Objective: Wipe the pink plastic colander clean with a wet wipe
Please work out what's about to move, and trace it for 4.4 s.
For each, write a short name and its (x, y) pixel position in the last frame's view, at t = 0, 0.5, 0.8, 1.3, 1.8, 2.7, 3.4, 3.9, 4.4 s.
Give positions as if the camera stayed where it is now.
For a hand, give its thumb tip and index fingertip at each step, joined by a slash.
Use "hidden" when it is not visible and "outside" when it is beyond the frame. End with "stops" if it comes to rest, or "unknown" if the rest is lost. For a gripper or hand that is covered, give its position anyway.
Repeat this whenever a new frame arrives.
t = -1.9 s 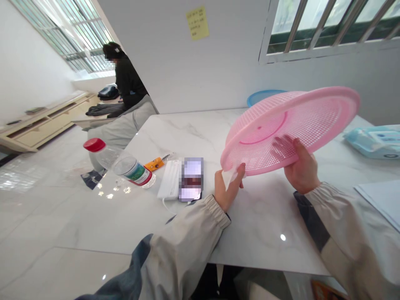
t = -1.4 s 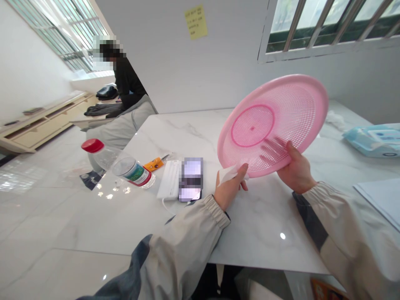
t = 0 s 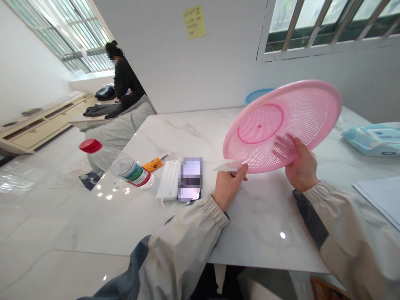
white wet wipe: (229, 166) (229, 162) (232, 162) (228, 166) (230, 166) (233, 166) (236, 165) (237, 165) (232, 179)
left hand: (247, 163)/(246, 180) (232, 157)/(246, 175) (236, 157)/(243, 180) (235, 159)/(238, 180) (237, 161)/(235, 181) (241, 163)/(236, 177) (237, 165)/(238, 181) (240, 164)/(235, 178) (246, 165)/(239, 183)
right hand: (295, 136)/(288, 135) (299, 136)/(291, 134) (294, 136)/(286, 134) (289, 136)/(284, 132) (286, 138)/(282, 132) stops

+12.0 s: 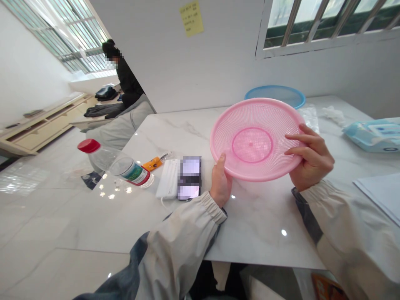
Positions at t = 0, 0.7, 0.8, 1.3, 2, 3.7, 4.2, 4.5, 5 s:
pink plastic colander: (258, 140) (256, 142) (255, 144) (259, 142) (270, 133) (286, 156) (293, 152) (298, 148) (301, 141)
left hand: (226, 152)/(232, 149) (217, 153)/(220, 160) (216, 151)/(220, 158) (222, 154)/(223, 166) (242, 167)/(239, 159) (245, 169)/(242, 168) (239, 167)/(241, 166) (249, 170)/(247, 174) (249, 168)/(251, 165)
right hand: (295, 143)/(284, 154) (311, 132)/(286, 130) (309, 133)/(284, 130) (287, 134)/(284, 131) (297, 132)/(289, 127) unknown

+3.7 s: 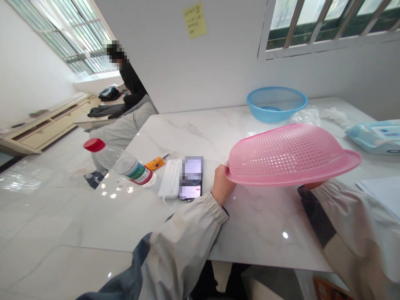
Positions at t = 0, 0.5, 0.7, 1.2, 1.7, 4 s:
pink plastic colander: (291, 156) (298, 152) (303, 148) (306, 141) (308, 142) (303, 146)
left hand: (249, 168)/(246, 167) (242, 166)/(245, 166) (252, 169)/(251, 173) (252, 168)/(254, 164) (250, 169)/(253, 174) (248, 162)/(248, 160)

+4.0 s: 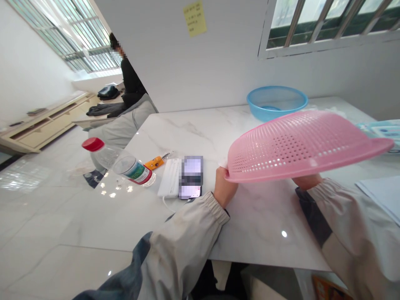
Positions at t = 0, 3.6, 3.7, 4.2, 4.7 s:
pink plastic colander: (302, 147) (291, 141) (291, 139) (275, 123) (291, 137)
left hand: (248, 163)/(248, 161) (239, 161)/(242, 165) (239, 160)/(241, 163) (244, 161)/(240, 156) (236, 157)/(239, 159)
right hand: (292, 138)/(287, 139) (297, 135)/(299, 138) (298, 134)/(300, 136) (272, 143)/(267, 140) (291, 135)/(295, 135)

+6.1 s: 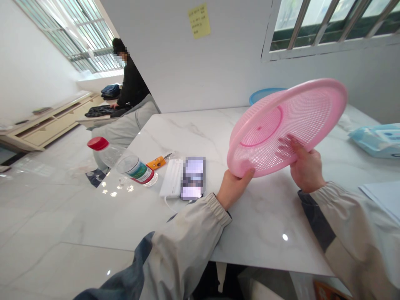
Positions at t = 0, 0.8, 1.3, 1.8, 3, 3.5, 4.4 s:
pink plastic colander: (286, 127) (278, 120) (280, 120) (305, 111) (285, 131) (283, 123) (263, 120)
white wet wipe: hidden (250, 181) (247, 186) (251, 179) (249, 168) (243, 164) (240, 168)
left hand: (257, 168)/(252, 169) (255, 164)/(251, 184) (255, 165)/(243, 186) (263, 176)/(255, 190) (248, 181)/(256, 183) (247, 176)/(249, 180) (239, 172)/(244, 167)
right hand: (290, 138)/(288, 136) (285, 141)/(283, 136) (288, 140)/(286, 135) (301, 137)/(299, 134) (298, 136)/(294, 136) (294, 137)/(288, 137) (290, 141)/(281, 132)

